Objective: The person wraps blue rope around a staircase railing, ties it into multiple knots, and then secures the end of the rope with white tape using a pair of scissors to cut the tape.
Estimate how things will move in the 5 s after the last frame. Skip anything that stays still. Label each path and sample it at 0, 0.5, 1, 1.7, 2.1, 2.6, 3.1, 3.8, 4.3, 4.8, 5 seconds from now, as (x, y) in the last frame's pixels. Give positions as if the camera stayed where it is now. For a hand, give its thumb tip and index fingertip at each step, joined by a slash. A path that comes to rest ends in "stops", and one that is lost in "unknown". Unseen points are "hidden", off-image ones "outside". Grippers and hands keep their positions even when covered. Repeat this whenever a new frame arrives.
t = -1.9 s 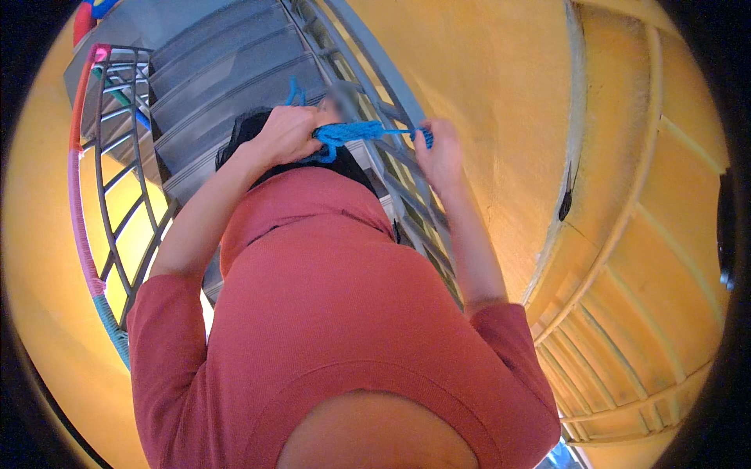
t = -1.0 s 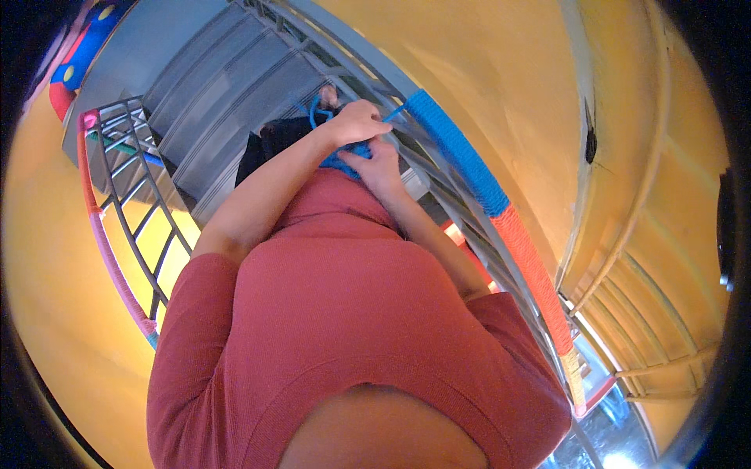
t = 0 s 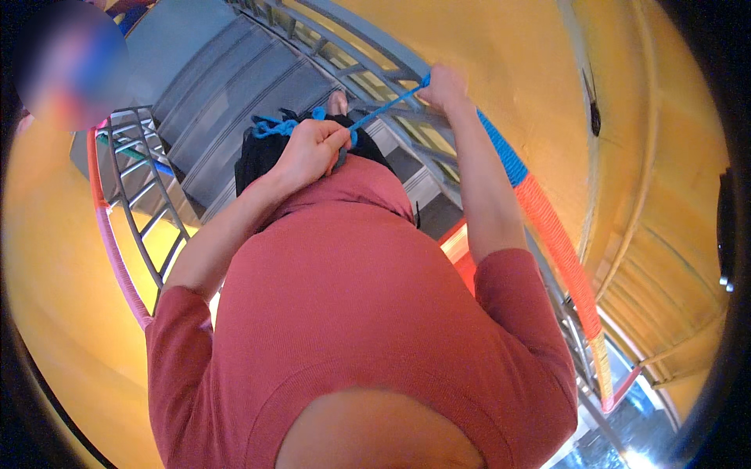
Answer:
blue rope: (352, 131) (415, 57) (452, 44) (455, 47) (428, 65) (418, 73) (403, 87) (411, 97) (384, 115) (349, 92) (314, 98)
left hand: (348, 130)/(345, 149) (410, 45)/(396, 65) (479, 20)/(458, 14) (486, 28)/(470, 25) (449, 19)/(441, 32) (412, 83)/(401, 95) (417, 81)/(401, 97) (416, 78)/(410, 97) (388, 116)/(382, 117) (307, 102)/(311, 87) (264, 113)/(264, 100)
right hand: (426, 89)/(436, 78) (451, 67)/(447, 66) (399, 78)/(400, 90) (446, 64)/(446, 53) (435, 36)/(433, 42) (442, 48)/(432, 59) (412, 93)/(409, 97) (423, 88)/(424, 82) (406, 95)/(414, 93) (406, 73)/(409, 82) (404, 71)/(407, 80)

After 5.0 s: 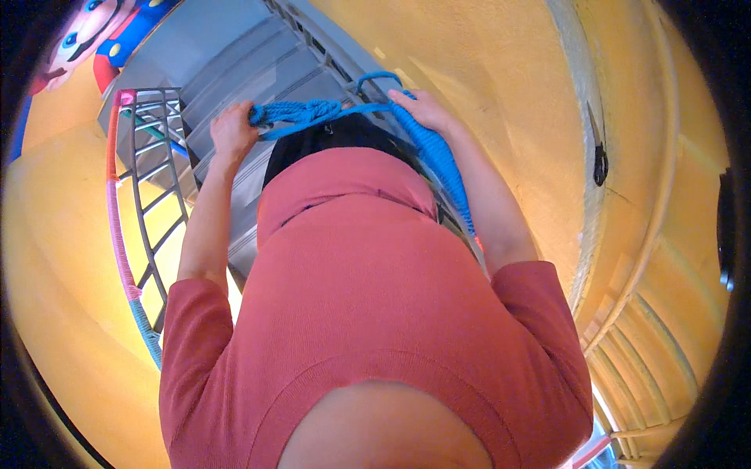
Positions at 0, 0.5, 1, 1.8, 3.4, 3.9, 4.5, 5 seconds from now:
blue rope: (299, 114) (166, 164) (117, 283) (383, 118) (106, 167) (161, 96) (301, 3) (460, 39)
left hand: (249, 123)/(252, 111) (78, 199)/(81, 191) (74, 343)/(74, 335) (369, 126)/(366, 120) (33, 199)/(30, 196) unknown
right hand: (391, 94)/(401, 103) (400, 94)/(408, 106) (398, 95)/(404, 113) (396, 96)/(400, 114) (404, 87)/(414, 95) (297, 115)/(277, 60) (348, 1)/(328, 20) outside/(479, 2)

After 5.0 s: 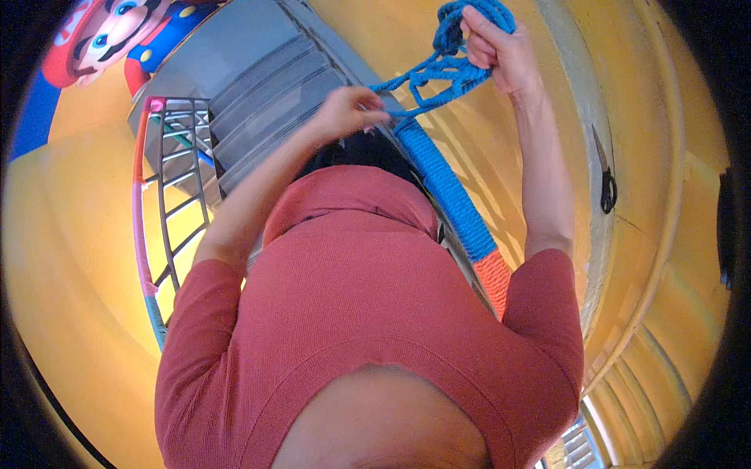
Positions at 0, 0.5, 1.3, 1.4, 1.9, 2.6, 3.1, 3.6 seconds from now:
blue rope: (452, 64) (426, 60) (418, 128) (422, 126) (407, 129) (416, 144) (389, 161) (387, 153)
left hand: (386, 118)/(380, 107) (400, 112)/(392, 111) (413, 128)/(412, 124) (412, 126)/(411, 123) (384, 144)/(385, 144) (404, 156)/(406, 150) (371, 159)/(381, 169) (361, 129)/(372, 137)
right hand: (471, 13)/(470, 25) (435, 12)/(440, 19) (421, 145)/(428, 138) (425, 148)/(432, 140) (419, 158)/(414, 142) (419, 158)/(417, 153) (416, 124)/(395, 148) (415, 124)/(399, 144)

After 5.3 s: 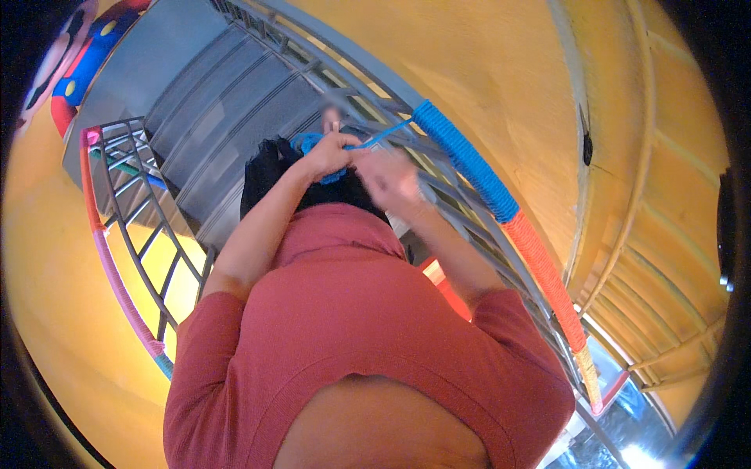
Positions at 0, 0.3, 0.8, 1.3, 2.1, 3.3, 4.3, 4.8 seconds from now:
blue rope: (329, 158) (368, 141) (370, 152) (383, 145) (391, 145) (389, 137) (397, 142) (405, 144)
left hand: (370, 154)/(365, 158) (366, 149)/(348, 161) (380, 158)/(360, 165) (375, 157)/(361, 164) (387, 97)/(392, 112) (399, 105)/(402, 125) (393, 113)/(395, 138) (401, 126)/(403, 149)
right hand: (364, 173)/(361, 166) (402, 109)/(416, 104) (399, 103)/(407, 92) (409, 100)/(425, 89) (401, 103)/(407, 107) (407, 116)/(404, 118) (409, 92)/(399, 118) (405, 84)/(403, 107)

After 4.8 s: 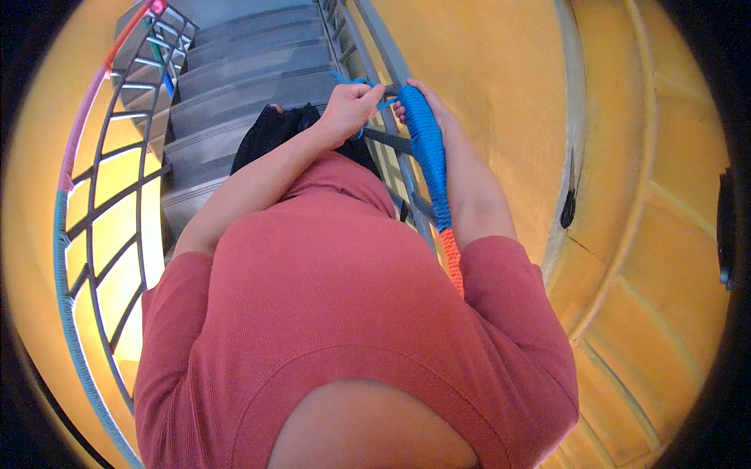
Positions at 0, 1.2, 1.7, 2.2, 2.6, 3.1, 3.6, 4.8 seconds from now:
blue rope: (378, 106) (362, 112) (358, 105) (355, 107) (352, 116) (339, 66) (385, 22) (373, 27)
black-handled scissors: (569, 197) (569, 197) (569, 197) (569, 197) (569, 197) (569, 197) (569, 197) (508, 138)
left hand: (382, 86)/(374, 110) (381, 74)/(376, 91) (367, 68)/(364, 80) (367, 64)/(364, 75) (356, 71)/(353, 82) (349, 25)/(347, 35) (427, 51)/(416, 46) (407, 67)/(405, 60)
right hand: (408, 78)/(397, 99) (409, 85)/(426, 114) (417, 86)/(424, 115) (400, 122)/(415, 124) (407, 128)/(418, 128) (448, 142)/(440, 149) (432, 159)/(431, 163) (515, 150)/(517, 136)

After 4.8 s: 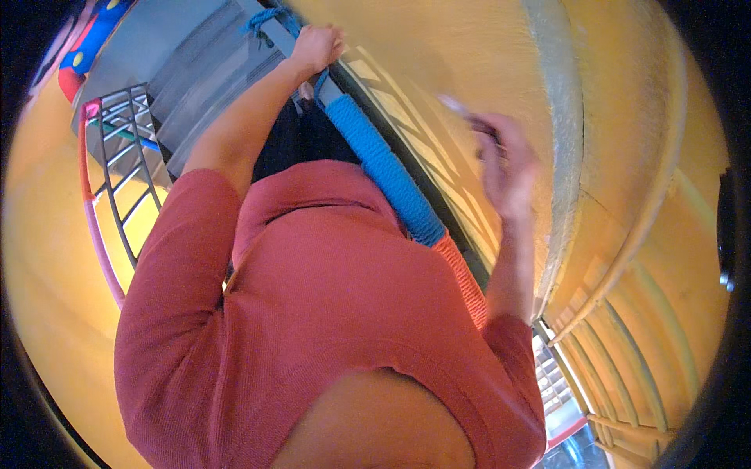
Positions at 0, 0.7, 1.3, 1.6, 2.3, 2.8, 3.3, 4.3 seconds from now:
blue rope: (282, 26) (324, 88) stops
black-handled scissors: (475, 120) (410, 124) (406, 120) (401, 112) (394, 118) (417, 114) (411, 114) hidden
left hand: (341, 47)/(336, 39) (361, 168)/(365, 154) (362, 171)/(363, 144) (360, 167)/(360, 142) (359, 169)/(362, 144) (360, 145)/(358, 135) (358, 145)/(357, 139) (367, 131)/(372, 131)
right hand: (485, 137)/(483, 120) (394, 132)/(394, 135) (390, 126)/(391, 125) (388, 123)/(386, 120) (393, 128)/(389, 127) (386, 132)/(391, 126) (388, 128)/(398, 124) (374, 134)/(372, 131)

